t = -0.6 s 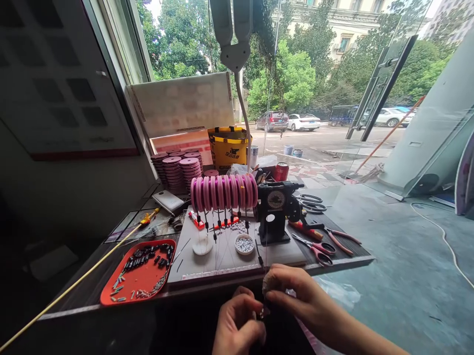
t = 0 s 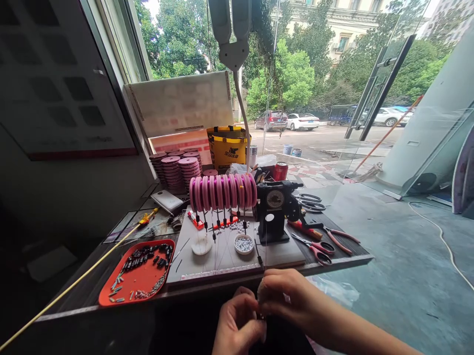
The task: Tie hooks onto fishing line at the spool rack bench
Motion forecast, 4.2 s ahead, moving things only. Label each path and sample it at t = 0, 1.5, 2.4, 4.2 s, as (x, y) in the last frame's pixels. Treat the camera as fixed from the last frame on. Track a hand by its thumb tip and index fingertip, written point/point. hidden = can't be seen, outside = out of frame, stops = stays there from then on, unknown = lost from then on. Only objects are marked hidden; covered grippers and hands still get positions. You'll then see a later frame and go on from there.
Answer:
thin fishing line with small metal fitting: (261, 308) (261, 294) (262, 291) hidden
left hand: (264, 327)/(263, 322) (263, 310)/(257, 306) (262, 300)/(264, 305) (202, 267)/(193, 280)
right hand: (261, 308)/(264, 317) (265, 326)/(264, 331) (274, 268)/(275, 282) unknown

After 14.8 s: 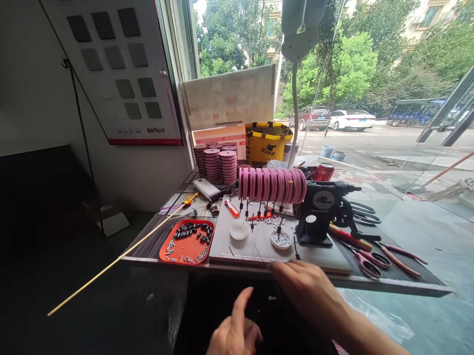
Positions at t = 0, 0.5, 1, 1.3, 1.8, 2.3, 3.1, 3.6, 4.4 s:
left hand: (244, 315)/(247, 287) (216, 241)/(222, 247) (228, 248)/(232, 253) (238, 276)/(237, 267) (210, 310)/(208, 311) (235, 342)/(236, 344) (247, 331)/(250, 333) (243, 319)/(247, 325) (241, 321)/(248, 324)
right hand: (283, 274)/(278, 282) (281, 239)/(270, 239) (280, 236)/(273, 240) (278, 232)/(272, 236) outside (249, 338)/(239, 308) (251, 282)/(236, 323) (248, 283)/(242, 325) (252, 285)/(235, 316)

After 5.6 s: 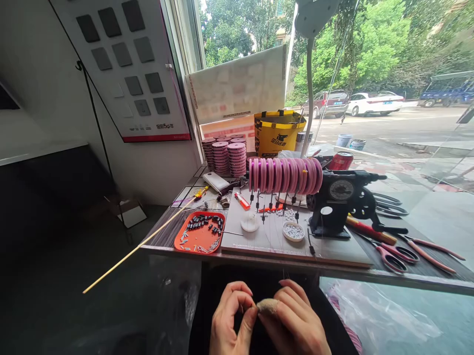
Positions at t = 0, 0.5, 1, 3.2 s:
red lighter: (241, 201) (241, 201) (241, 201) (230, 200)
right hand: (266, 308)/(264, 317) (272, 311)/(270, 318) (272, 309)/(269, 319) (228, 204)/(230, 201)

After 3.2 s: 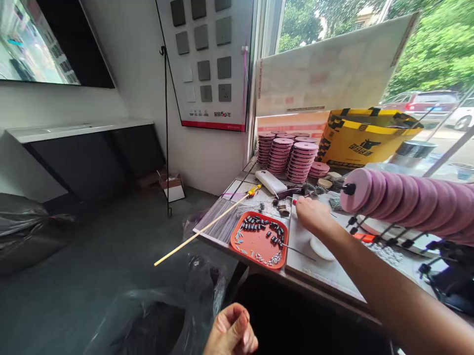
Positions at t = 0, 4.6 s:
red lighter: (295, 202) (249, 323)
left hand: (241, 317)/(247, 323) (241, 350)/(240, 347)
right hand: (295, 206)/(296, 204) (236, 337)/outside

